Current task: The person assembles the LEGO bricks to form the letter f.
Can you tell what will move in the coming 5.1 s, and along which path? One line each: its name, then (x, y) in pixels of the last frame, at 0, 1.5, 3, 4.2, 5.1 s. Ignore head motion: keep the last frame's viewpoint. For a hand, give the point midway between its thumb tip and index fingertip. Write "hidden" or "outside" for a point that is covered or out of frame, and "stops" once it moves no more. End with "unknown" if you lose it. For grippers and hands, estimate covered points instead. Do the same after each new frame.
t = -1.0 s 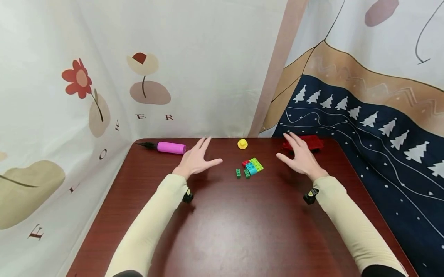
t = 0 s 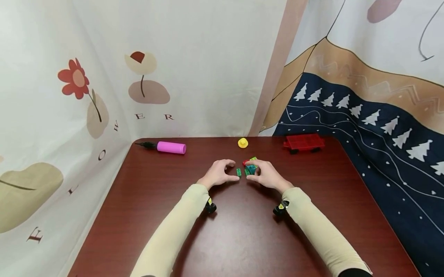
small green LEGO brick: (247, 172) (244, 168) (234, 168) stops
right hand: (239, 171) (236, 168) (227, 169) (228, 171) (241, 162)

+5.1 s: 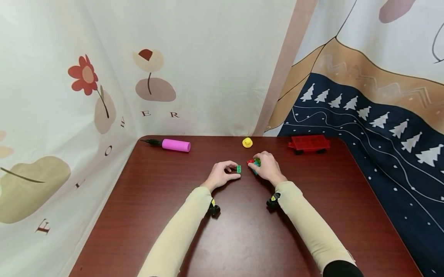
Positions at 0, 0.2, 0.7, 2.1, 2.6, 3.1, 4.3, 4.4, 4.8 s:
wide lime green LEGO brick: (258, 162) (259, 161) (260, 160) (254, 156) (242, 163) (242, 167) stops
right hand: (245, 162) (244, 162) (249, 159) (245, 156) (233, 164) (232, 167) stops

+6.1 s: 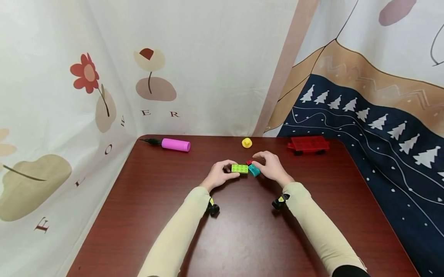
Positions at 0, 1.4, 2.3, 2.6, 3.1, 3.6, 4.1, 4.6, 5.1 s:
small red LEGO brick: (249, 162) (250, 162) (253, 156) (248, 156) (243, 160) (240, 165) stops
right hand: (246, 160) (244, 163) (245, 156) (241, 156) (236, 162) (232, 166) stops

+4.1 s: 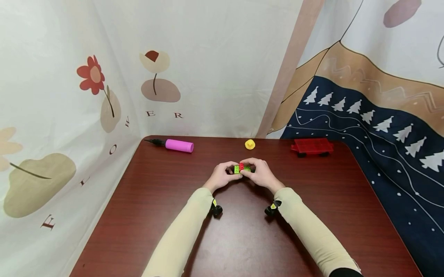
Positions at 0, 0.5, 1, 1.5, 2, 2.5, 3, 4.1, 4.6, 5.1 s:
right hand: (234, 167) (234, 168) (234, 169) (234, 168) (233, 168) (233, 168) (233, 168) (252, 167) stops

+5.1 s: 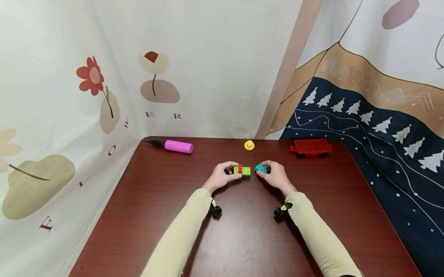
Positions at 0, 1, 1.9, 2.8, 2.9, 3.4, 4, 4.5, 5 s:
teal LEGO brick: (261, 168) (250, 161) (244, 164) (244, 165) (244, 165) (244, 165) (244, 166) (244, 165) (244, 162)
right hand: (253, 169) (242, 160) (235, 165) (234, 165) (234, 165) (233, 166) (234, 165) (235, 165) (236, 161)

